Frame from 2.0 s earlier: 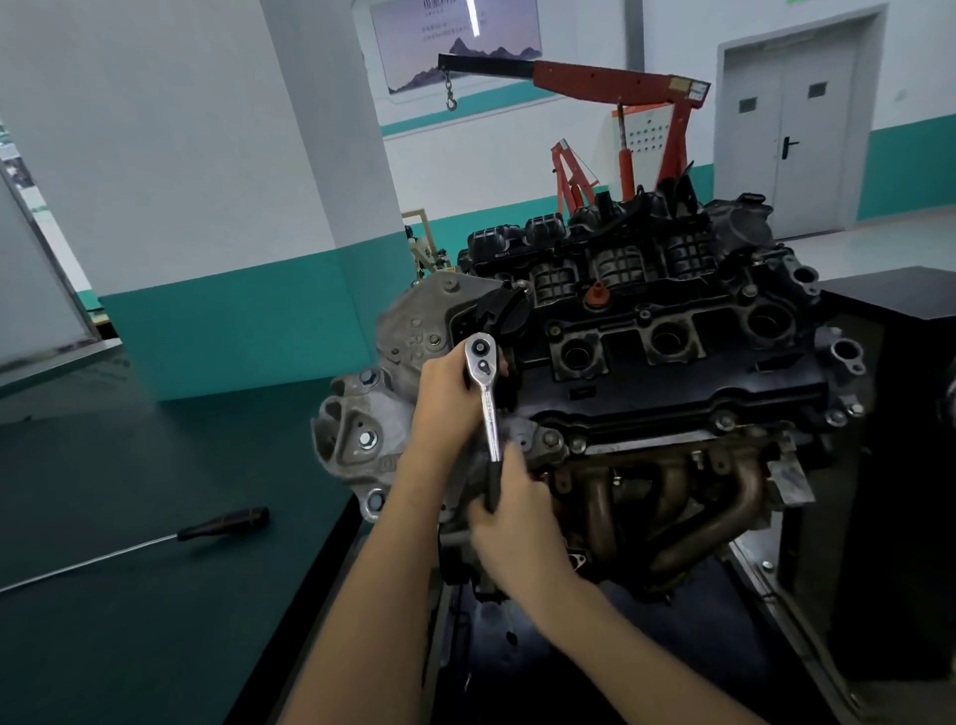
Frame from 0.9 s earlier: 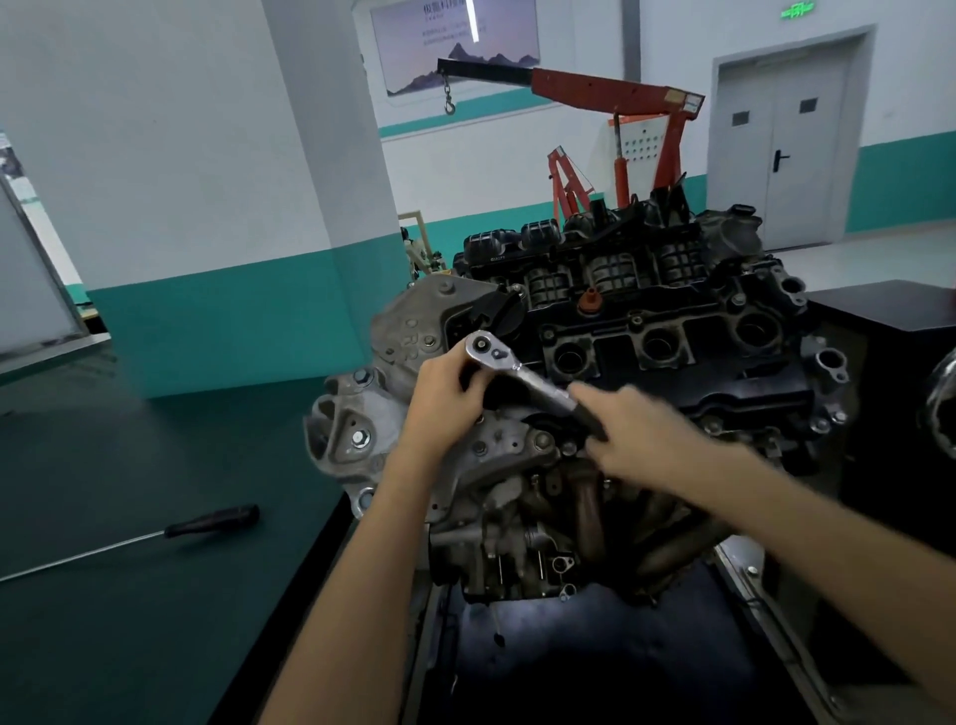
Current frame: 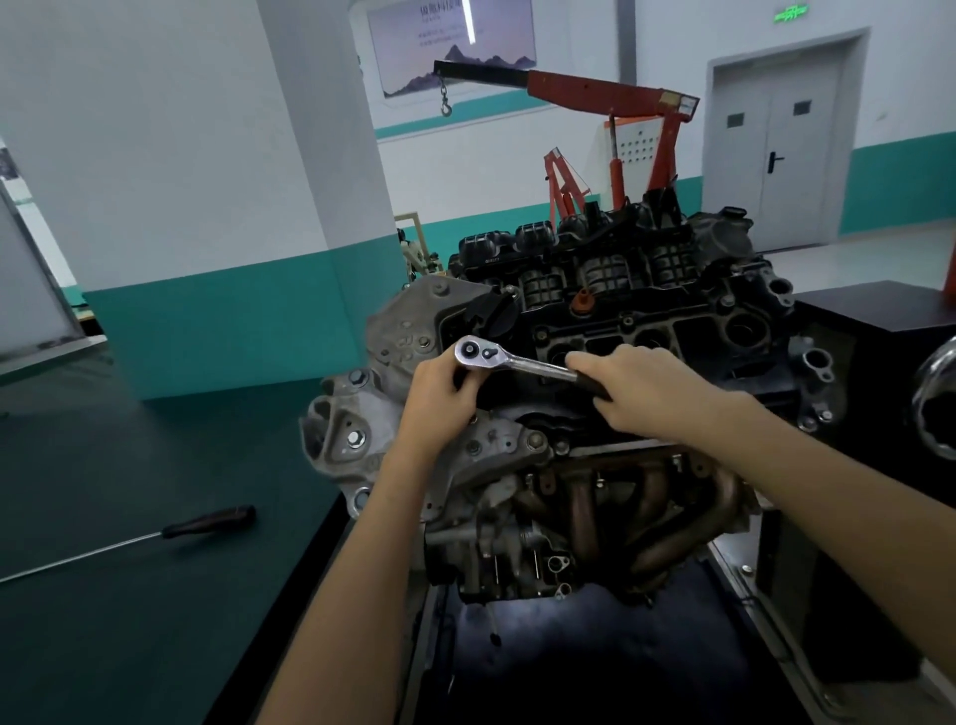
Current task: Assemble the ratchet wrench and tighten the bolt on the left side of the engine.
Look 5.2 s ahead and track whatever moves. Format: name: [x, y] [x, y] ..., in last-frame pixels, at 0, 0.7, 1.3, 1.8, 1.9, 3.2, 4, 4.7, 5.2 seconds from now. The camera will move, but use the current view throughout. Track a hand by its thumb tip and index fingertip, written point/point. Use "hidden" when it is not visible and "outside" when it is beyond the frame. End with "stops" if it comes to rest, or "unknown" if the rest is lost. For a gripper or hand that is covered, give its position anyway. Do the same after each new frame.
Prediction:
chrome ratchet wrench with black grip and extension: [535, 368] [536, 370] [505, 401] [482, 414] [478, 416] [530, 382] [529, 379] [536, 358] [476, 414]
left hand: [479, 362]/[492, 358] [480, 361]/[491, 349] [470, 374]/[494, 361] [471, 371]/[482, 378] [477, 370]/[491, 373] [470, 367]/[486, 370] [471, 364]/[481, 361] [479, 362]/[492, 363] [474, 371]/[489, 372]
right hand: [589, 390]/[567, 362] [589, 409]/[566, 383] [537, 477]/[525, 451] [482, 495]/[480, 460] [471, 495]/[474, 450] [580, 422]/[568, 401] [581, 417]/[572, 396] [596, 372]/[574, 353] [468, 491]/[480, 442]

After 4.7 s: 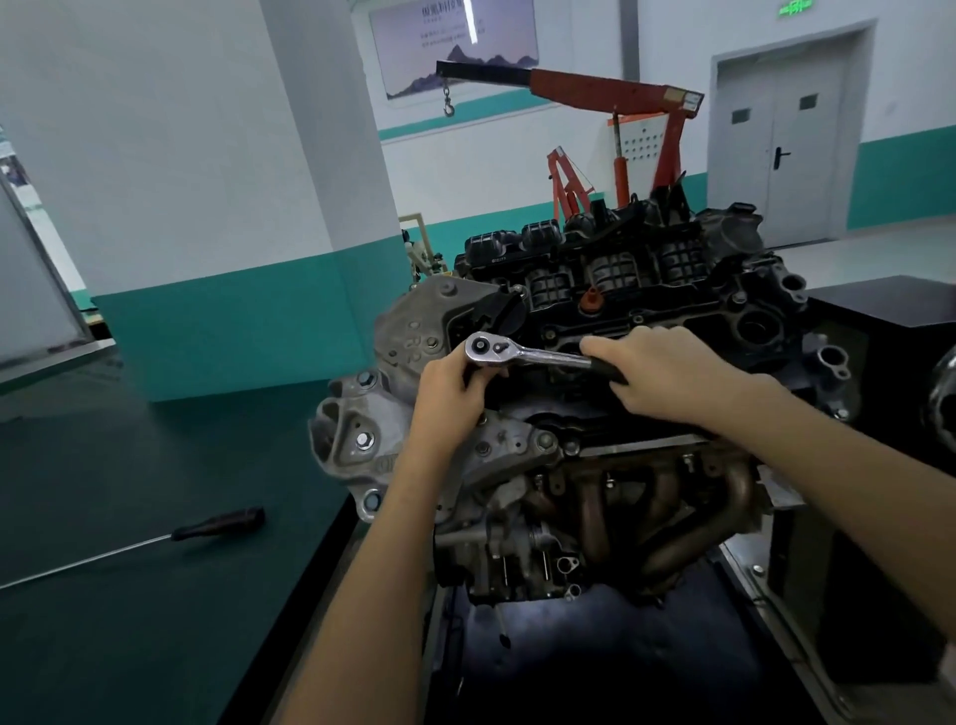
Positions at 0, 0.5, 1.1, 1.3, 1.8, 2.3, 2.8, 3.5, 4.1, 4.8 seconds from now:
chrome ratchet wrench with black grip and extension: [545, 357] [485, 414] [510, 407] [481, 419] [537, 380] [514, 401] [503, 412] [533, 392] [550, 366] [533, 388]
right hand: [606, 371]/[584, 352] [479, 493]/[489, 443] [526, 487]/[527, 465] [468, 494]/[475, 452] [587, 421]/[578, 396] [541, 479]/[532, 452] [508, 495]/[509, 467] [567, 461]/[566, 438] [607, 402]/[594, 384] [572, 452]/[560, 424]

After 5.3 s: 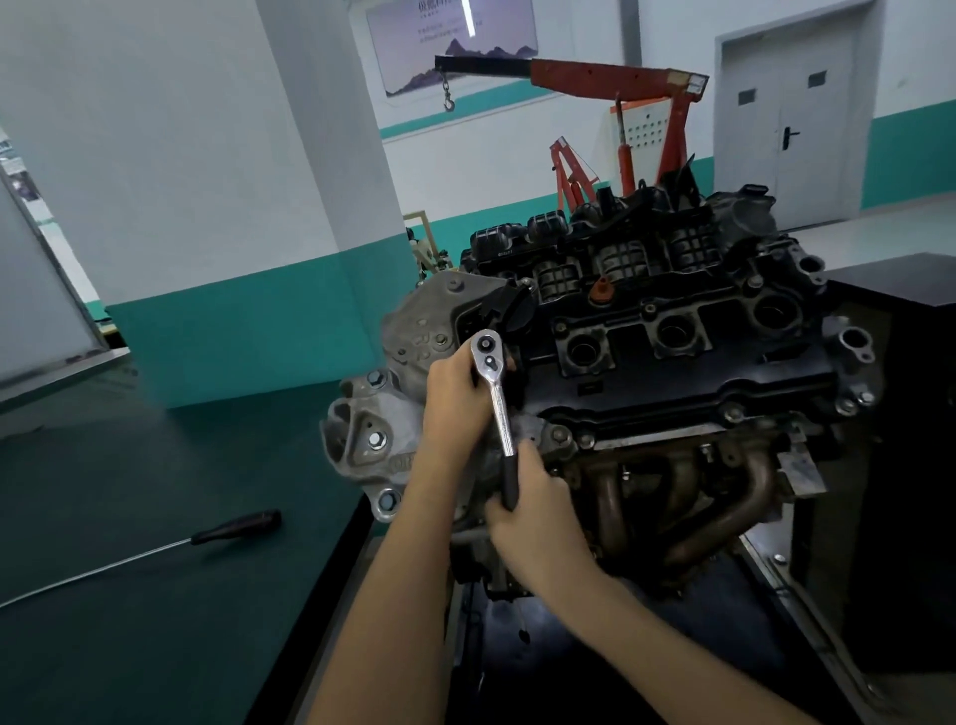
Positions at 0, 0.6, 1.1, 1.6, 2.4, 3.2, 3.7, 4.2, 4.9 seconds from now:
chrome ratchet wrench with black grip and extension: [500, 410] [540, 392] [546, 376] [494, 413] [498, 411] [497, 415] [550, 373] [536, 393] [514, 408]
right hand: [495, 495]/[498, 460] [574, 464]/[573, 441] [602, 423]/[581, 393] [486, 496]/[496, 440] [492, 493]/[498, 448] [492, 496]/[494, 451] [604, 412]/[591, 384] [573, 469]/[560, 434] [525, 494]/[520, 460]

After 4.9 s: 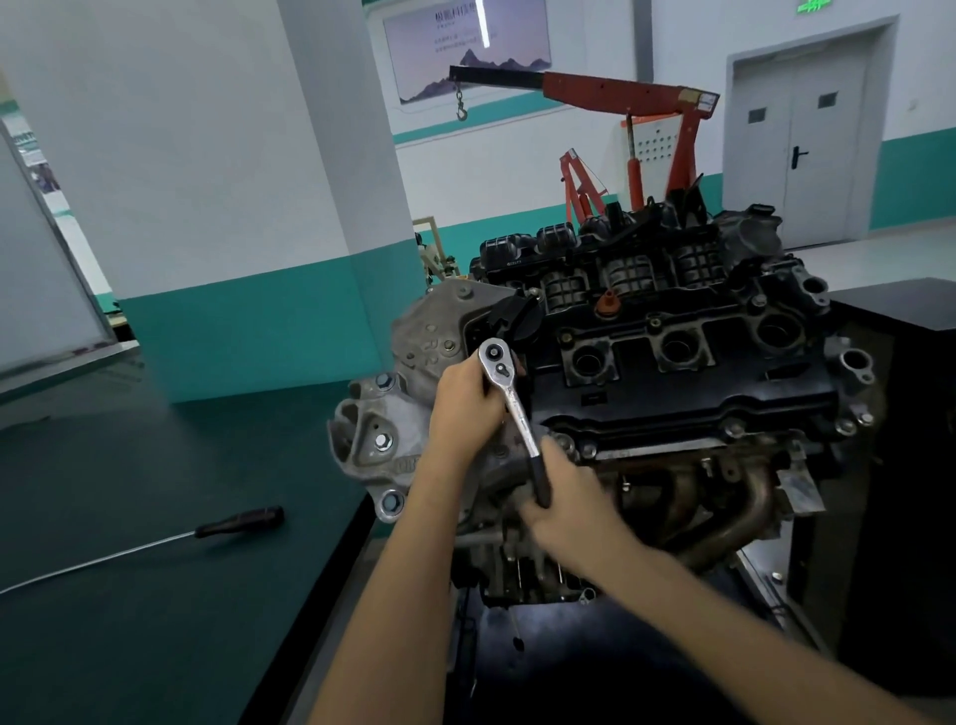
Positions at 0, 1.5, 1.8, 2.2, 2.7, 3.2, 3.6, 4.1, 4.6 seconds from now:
chrome ratchet wrench with black grip and extension: [518, 416] [506, 417] [559, 373] [511, 417] [565, 367] [502, 417] [562, 367] [509, 419] [536, 404]
left hand: [496, 379]/[509, 380] [501, 371]/[502, 379] [506, 365]/[517, 363] [500, 372]/[505, 381] [506, 366]/[517, 359] [499, 373]/[516, 373] [503, 368]/[516, 367] [498, 375]/[517, 372] [487, 372]/[498, 368]
right hand: [527, 501]/[522, 467] [496, 499]/[505, 459] [620, 407]/[600, 378] [509, 500]/[515, 467] [624, 394]/[602, 368] [497, 498]/[506, 453] [621, 388]/[601, 363] [515, 503]/[512, 460] [559, 484]/[557, 454]

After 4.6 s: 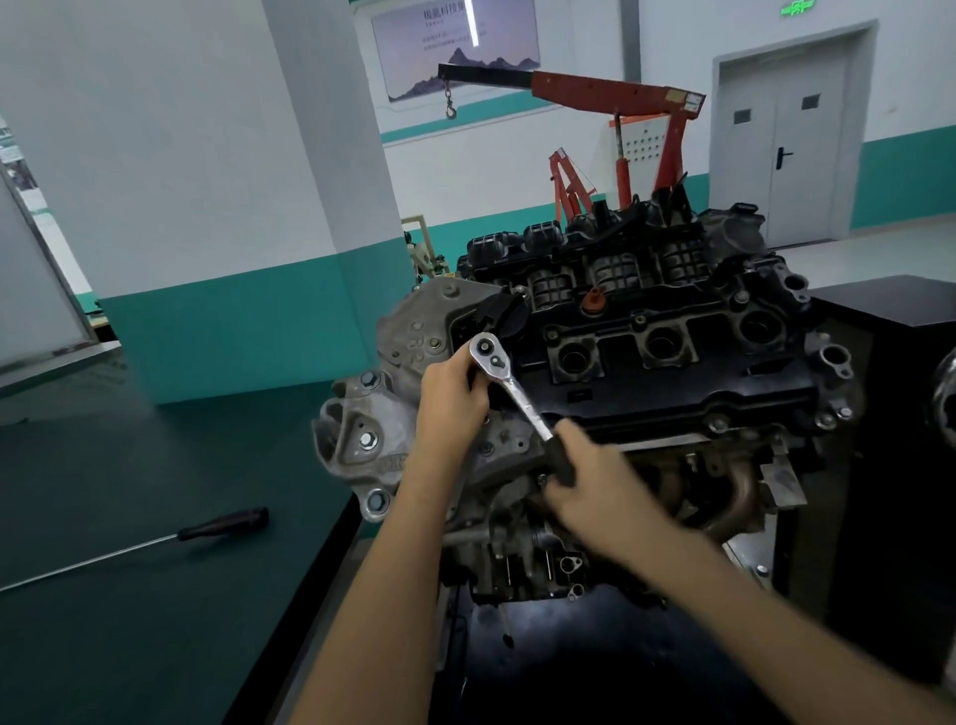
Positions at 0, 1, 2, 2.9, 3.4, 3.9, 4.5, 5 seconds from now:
chrome ratchet wrench with black grip and extension: [523, 402] [488, 420] [532, 395] [554, 366] [487, 419] [542, 381] [549, 376] [487, 420]
left hand: [474, 371]/[485, 366] [488, 373]/[502, 378] [489, 372]/[500, 372] [495, 365]/[499, 358] [484, 373]/[484, 381] [484, 368]/[485, 379] [488, 368]/[499, 362] [489, 373]/[501, 374]
right hand: [546, 482]/[543, 452] [481, 502]/[489, 453] [570, 464]/[556, 430] [614, 408]/[589, 380] [480, 501]/[488, 451] [596, 420]/[583, 392] [607, 420]/[582, 393] [476, 502]/[487, 457]

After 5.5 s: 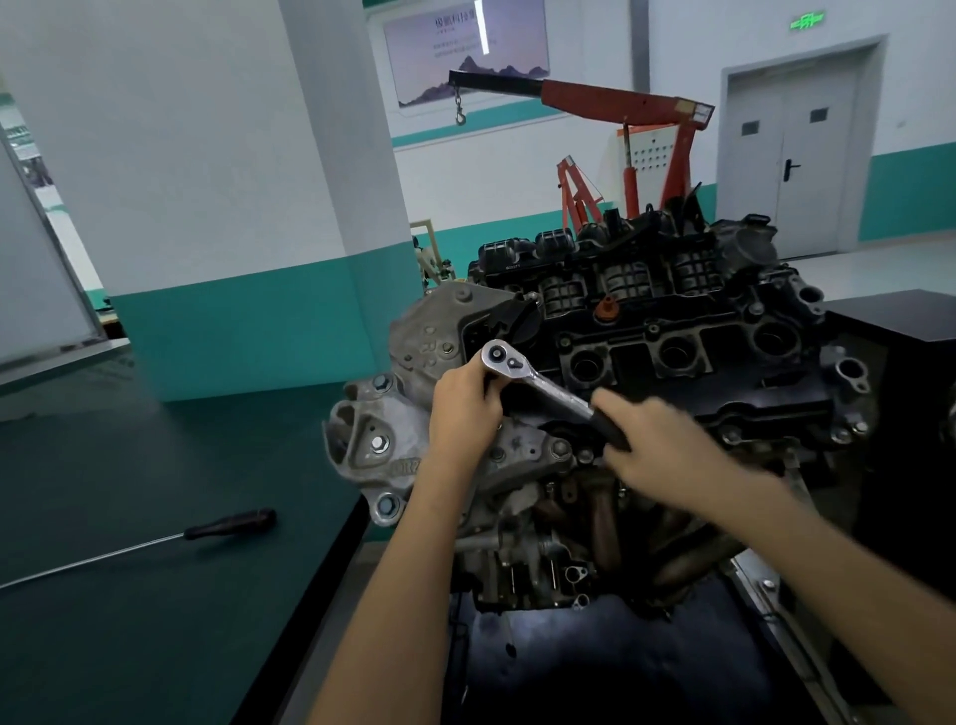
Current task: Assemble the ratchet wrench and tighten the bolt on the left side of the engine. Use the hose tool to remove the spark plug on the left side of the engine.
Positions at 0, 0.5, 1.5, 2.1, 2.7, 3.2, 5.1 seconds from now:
chrome ratchet wrench with black grip and extension: [556, 393] [547, 402] [553, 378] [518, 416] [552, 380] [565, 336] [215, 668]
left hand: [491, 374]/[494, 376] [501, 377]/[518, 370] [493, 373]/[495, 376] [499, 376]/[502, 376] [515, 372]/[511, 348] [400, 324]/[391, 341] unknown
right hand: [601, 441]/[591, 413] [591, 469]/[575, 440] [617, 407]/[600, 375] [521, 456]/[538, 484] [560, 429]/[591, 464] [570, 387]/[595, 470] unknown

